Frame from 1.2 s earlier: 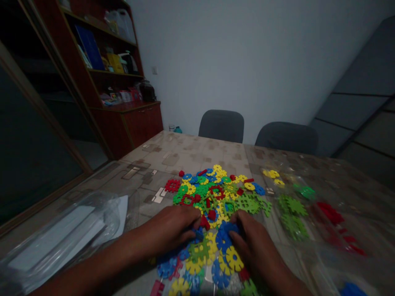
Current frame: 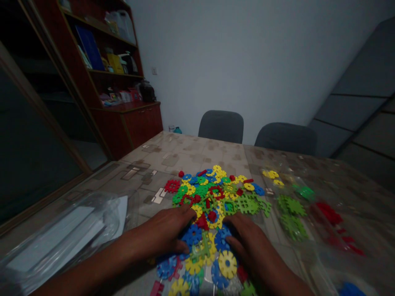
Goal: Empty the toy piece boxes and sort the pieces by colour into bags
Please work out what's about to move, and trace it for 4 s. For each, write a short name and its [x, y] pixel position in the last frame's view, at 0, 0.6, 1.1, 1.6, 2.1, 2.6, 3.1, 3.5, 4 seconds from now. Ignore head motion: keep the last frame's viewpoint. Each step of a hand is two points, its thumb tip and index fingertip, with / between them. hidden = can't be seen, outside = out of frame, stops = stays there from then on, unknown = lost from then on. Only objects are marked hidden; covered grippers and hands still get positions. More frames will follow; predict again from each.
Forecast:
bunch of blue toy discs: [223, 239] [223, 243] [224, 243] [227, 243] [225, 241] [225, 239] [219, 242] [223, 237] [212, 241]
left hand: [185, 252]/[195, 226] [185, 248]/[193, 240] [196, 256]/[209, 234] [193, 249]/[200, 241] [195, 239]/[195, 235] [193, 234]/[194, 231] [193, 234]/[194, 231] [194, 231]/[194, 231] [197, 249]/[204, 243]
right hand: [231, 237]/[223, 228] [234, 244]/[229, 234] [235, 251]/[231, 240] [235, 249]/[229, 241] [229, 253]/[222, 232] [225, 249]/[219, 243] [220, 254]/[215, 233] [226, 246]/[225, 239] [215, 247]/[215, 240]

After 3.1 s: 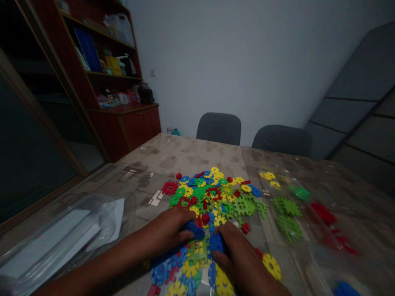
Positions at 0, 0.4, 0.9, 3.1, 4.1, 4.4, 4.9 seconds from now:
bunch of blue toy discs: [217, 243] [220, 238] [209, 242] [320, 278] stops
bunch of light green square toy pieces: hidden hidden hidden [195, 243] [206, 239] [209, 232] [204, 237]
left hand: [190, 237]/[191, 234] [191, 233]/[191, 234] [194, 251]/[201, 245] unknown
right hand: [218, 256]/[212, 235] [224, 247]/[222, 241] [213, 248]/[212, 242] [209, 264]/[203, 269] [233, 222]/[232, 226] [223, 235]/[215, 235] [212, 242]/[207, 238]

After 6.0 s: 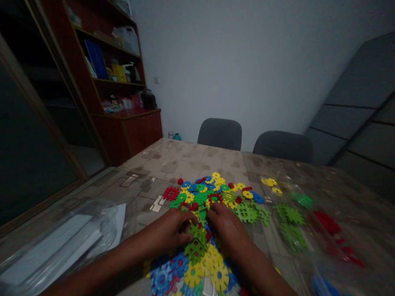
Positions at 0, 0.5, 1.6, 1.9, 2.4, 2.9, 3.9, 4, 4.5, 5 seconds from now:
bunch of light green square toy pieces: [197, 242] [196, 242] [210, 243] [288, 204] [290, 220] [289, 219] [285, 216] [285, 216] [287, 218] [288, 219]
left hand: [190, 238]/[197, 231] [190, 225]/[191, 234] [196, 238]/[200, 238] [196, 234]/[199, 236] [198, 237]/[200, 238] [197, 239]/[200, 240] [197, 238]/[202, 241] stops
right hand: [212, 219]/[206, 221] [210, 262]/[203, 255] [218, 253]/[210, 237] [292, 204]/[286, 194] [298, 223]/[292, 216] [306, 226]/[299, 229] [287, 209]/[289, 205] [286, 209]/[289, 204] [297, 213]/[296, 219] [304, 219]/[300, 225]

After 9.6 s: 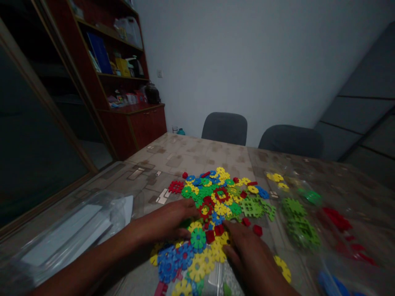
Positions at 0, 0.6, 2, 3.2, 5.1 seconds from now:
bunch of yellow toy discs: [206, 261] [206, 261] [205, 261] [212, 247] [277, 181]
left hand: [190, 236]/[202, 221] [189, 239]/[202, 228] [193, 284]/[207, 255] [202, 254]/[203, 248] [183, 230]/[187, 223]
right hand: [231, 247]/[221, 225] [227, 245]/[217, 233] [231, 256]/[229, 253] [217, 253]/[219, 252] [201, 265]/[195, 262]

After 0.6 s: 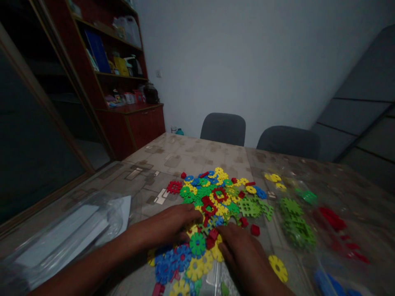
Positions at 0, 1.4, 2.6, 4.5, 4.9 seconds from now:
bunch of yellow toy discs: [202, 264] [203, 261] [210, 247] [274, 181] [274, 181]
left hand: [187, 239]/[199, 229] [190, 284]/[204, 255] [200, 255]/[201, 248] [181, 230]/[184, 223] [179, 228]/[185, 219]
right hand: [225, 245]/[215, 233] [229, 256]/[226, 253] [215, 253]/[216, 251] [199, 265]/[192, 263] [220, 253]/[208, 250]

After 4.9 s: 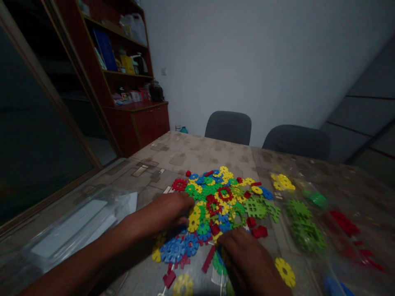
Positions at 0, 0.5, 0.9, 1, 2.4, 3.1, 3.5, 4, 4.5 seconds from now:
small stack of blue toy discs: [177, 248] [187, 242] [191, 234] [191, 233] [193, 230] [189, 228] [192, 226] [192, 217] [192, 220]
bunch of blue toy discs: hidden hidden hidden hidden [260, 283] [240, 230] [235, 231] [207, 252] [200, 255]
left hand: [185, 226]/[191, 217] [180, 247]/[195, 227] [179, 242]/[188, 220] [181, 237]/[188, 222] [189, 242]/[191, 224] [181, 229]/[184, 226] [192, 235]/[189, 223] [190, 222]/[191, 218] [188, 222]/[189, 220]
right hand: [226, 253]/[214, 249] [235, 252]/[228, 255] [275, 278]/[257, 251] [273, 274]/[255, 250] outside/[249, 260] [244, 236]/[241, 228] [241, 236]/[242, 234] [219, 263]/[220, 260] [205, 270]/[199, 245]

